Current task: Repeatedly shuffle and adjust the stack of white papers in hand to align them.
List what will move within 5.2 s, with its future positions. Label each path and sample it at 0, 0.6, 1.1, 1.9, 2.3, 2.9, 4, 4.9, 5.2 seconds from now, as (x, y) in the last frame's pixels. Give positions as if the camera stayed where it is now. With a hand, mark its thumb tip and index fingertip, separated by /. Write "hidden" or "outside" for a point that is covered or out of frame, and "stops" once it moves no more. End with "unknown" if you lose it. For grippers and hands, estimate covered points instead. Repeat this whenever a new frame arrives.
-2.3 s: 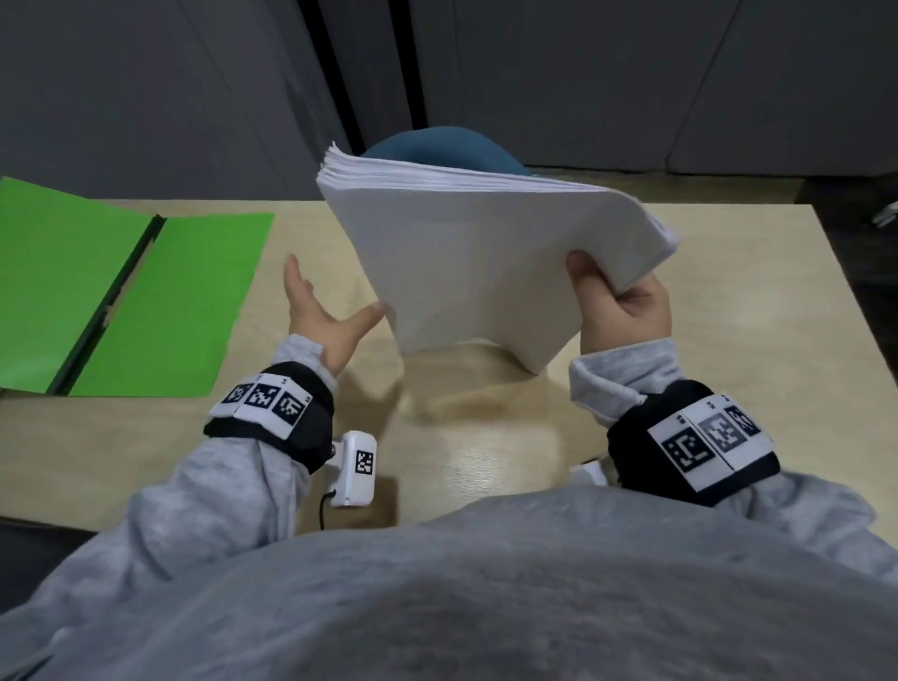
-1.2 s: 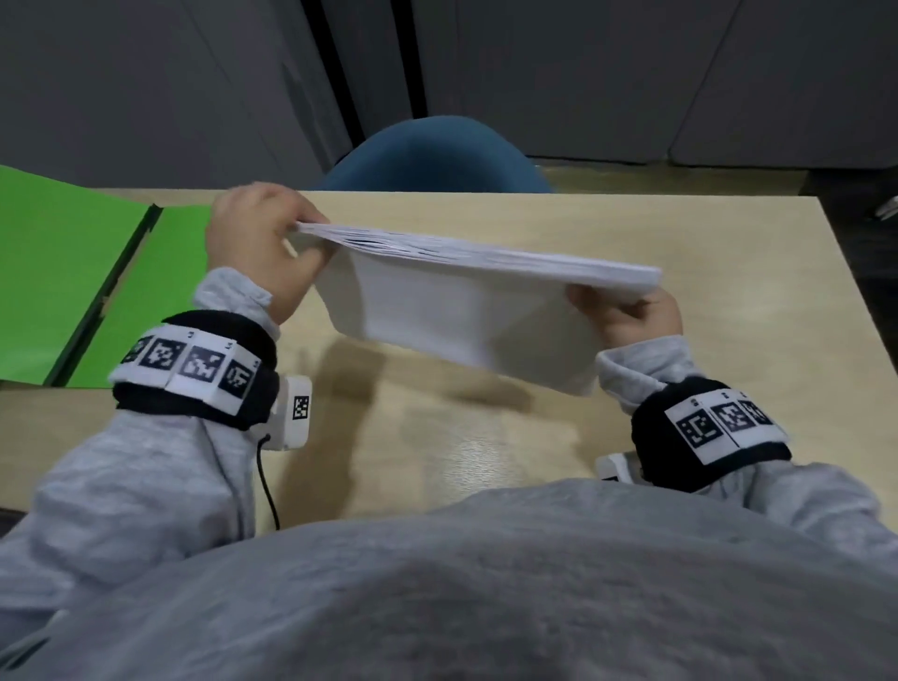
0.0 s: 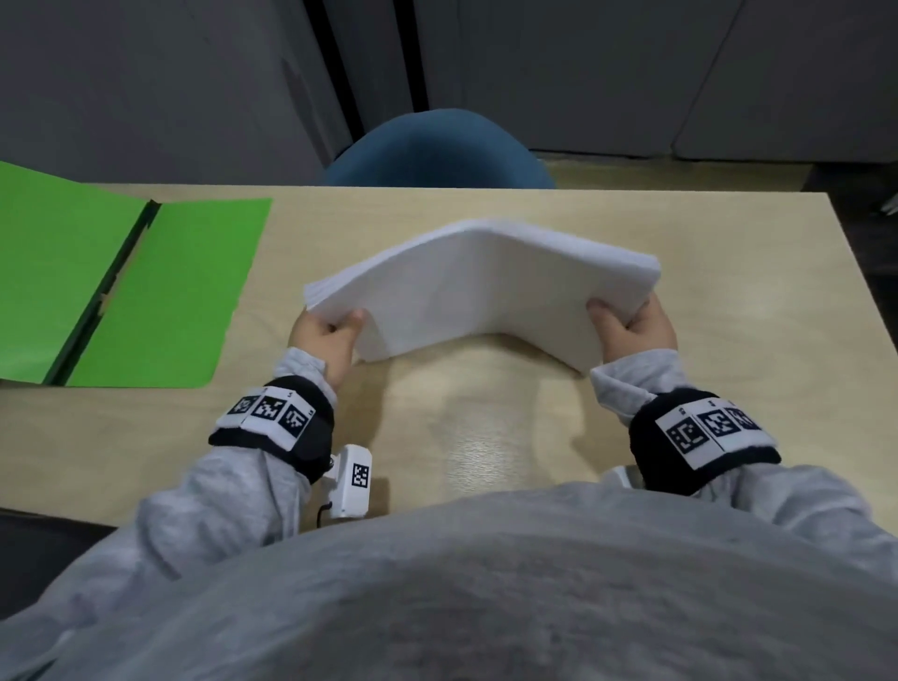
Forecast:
stack of white papers: (484, 281) (474, 272) (459, 280) (523, 267) (525, 257) (518, 255) (539, 248) (524, 286) (521, 286)
left hand: (359, 306)/(350, 297) (378, 315)/(354, 293) (379, 217)/(414, 201) (408, 203)/(381, 184) (425, 227)/(377, 210) (452, 238)/(448, 204) (422, 207)/(409, 189) (468, 220)/(466, 178) (483, 249)/(468, 187)
right hand: (590, 300)/(602, 278) (573, 306)/(587, 287) (570, 266)/(640, 196) (628, 236)/(627, 209) (628, 236)/(644, 175) (591, 247)/(594, 238) (632, 228)/(620, 249) (597, 273)/(599, 258) (579, 292)/(579, 279)

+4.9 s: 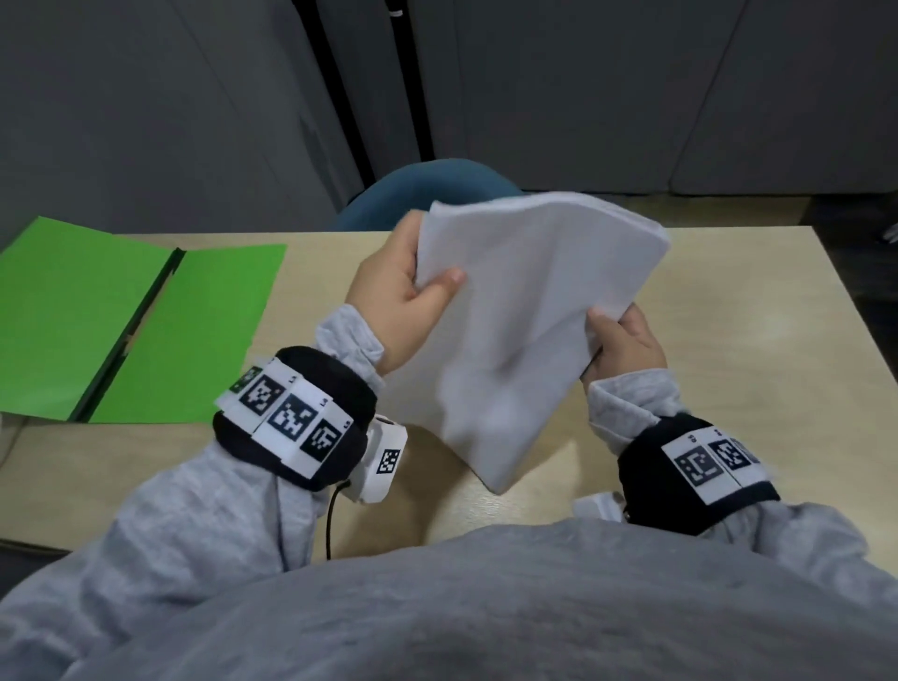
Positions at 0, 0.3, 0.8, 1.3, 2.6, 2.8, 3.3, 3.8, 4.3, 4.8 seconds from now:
stack of white papers: (512, 323) (511, 323) (480, 351) (498, 318) (476, 348) (476, 349) (493, 344) (501, 311) (492, 296) (464, 296)
left hand: (457, 266)/(455, 229) (472, 290)/(457, 236) (429, 312)/(448, 309) (370, 316)/(375, 306) (402, 321)/(407, 332) (403, 324)/(406, 334) (400, 328)/(404, 331) (434, 290)/(435, 302) (410, 320)/(420, 312) (407, 347)/(412, 349)
right hand: (583, 309)/(582, 295) (568, 327)/(568, 315) (551, 325)/(568, 284) (589, 311)/(598, 292) (541, 327)/(554, 265) (523, 355)/(529, 284) (576, 308)/(617, 263) (598, 279)/(600, 274) (570, 313)/(577, 298) (548, 338)/(544, 326)

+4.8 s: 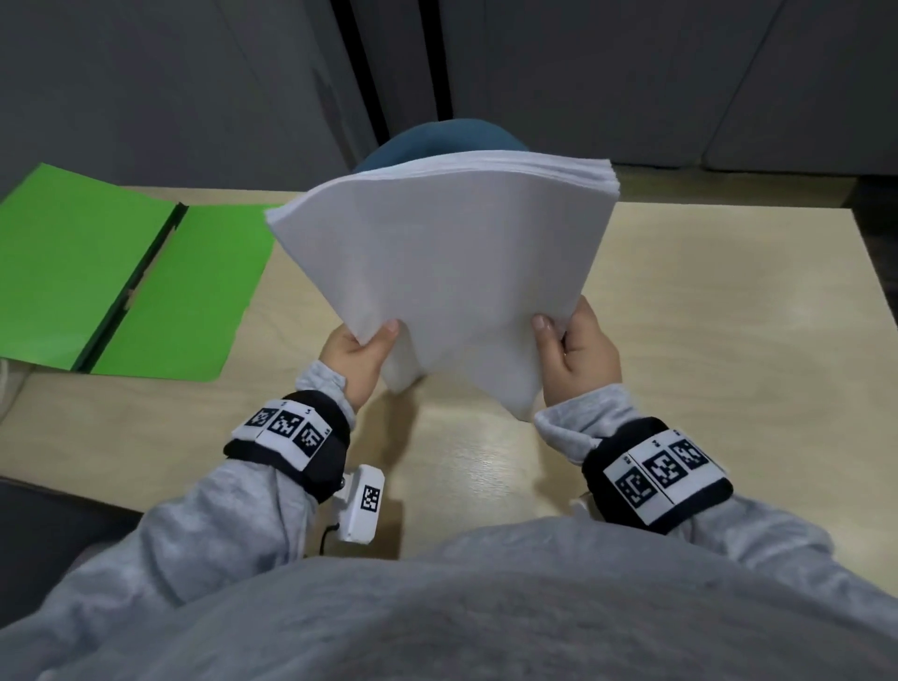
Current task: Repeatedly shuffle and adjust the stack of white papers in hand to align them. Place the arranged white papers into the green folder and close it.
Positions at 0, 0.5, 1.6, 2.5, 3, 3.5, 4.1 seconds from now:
stack of white papers: (456, 267) (432, 272) (242, 261) (283, 300) (290, 304) (297, 308) (260, 297)
green folder: (133, 285) (133, 285) (79, 267) (128, 284) (130, 292) stops
left hand: (396, 317)/(401, 320) (366, 324)/(370, 312) (175, 336)/(177, 313) (180, 326)/(192, 301) unknown
right hand: (541, 316)/(539, 303) (492, 343)/(496, 326) (288, 290)/(279, 286) (319, 314)/(321, 314) unknown

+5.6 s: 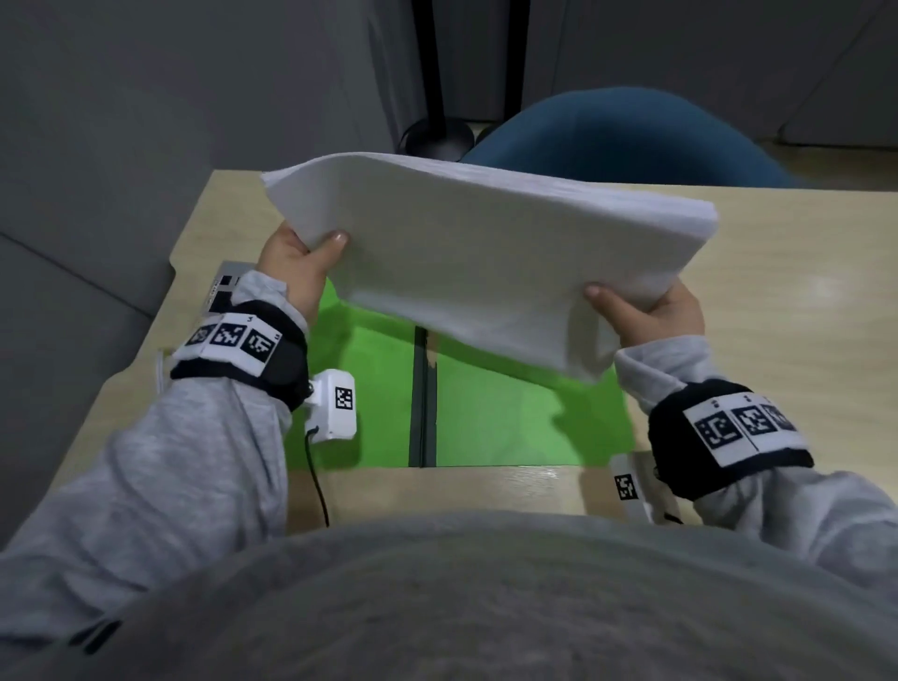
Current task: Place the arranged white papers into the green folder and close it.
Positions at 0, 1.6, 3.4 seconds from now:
stack of white papers: (488, 260) (522, 217) (521, 326)
left hand: (348, 233)/(340, 228) (399, 170)/(394, 99) (440, 319)/(446, 322)
right hand: (590, 284)/(615, 264) (619, 258)/(604, 261) (593, 339)/(590, 340)

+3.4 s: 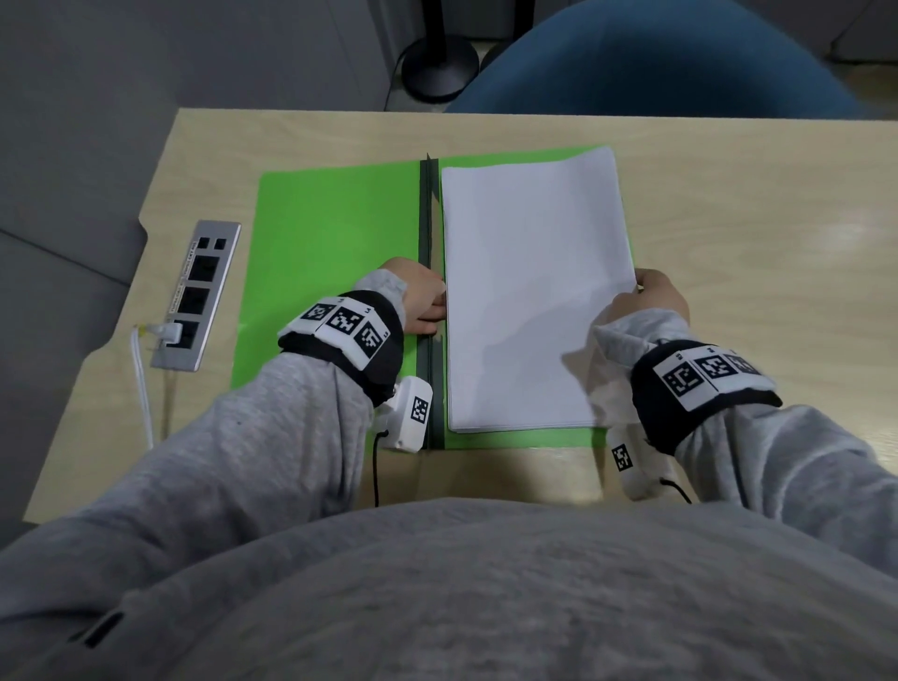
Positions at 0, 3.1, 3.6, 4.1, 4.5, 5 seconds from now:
green folder: (428, 298) hidden (432, 300) (528, 365) (580, 305) (503, 298)

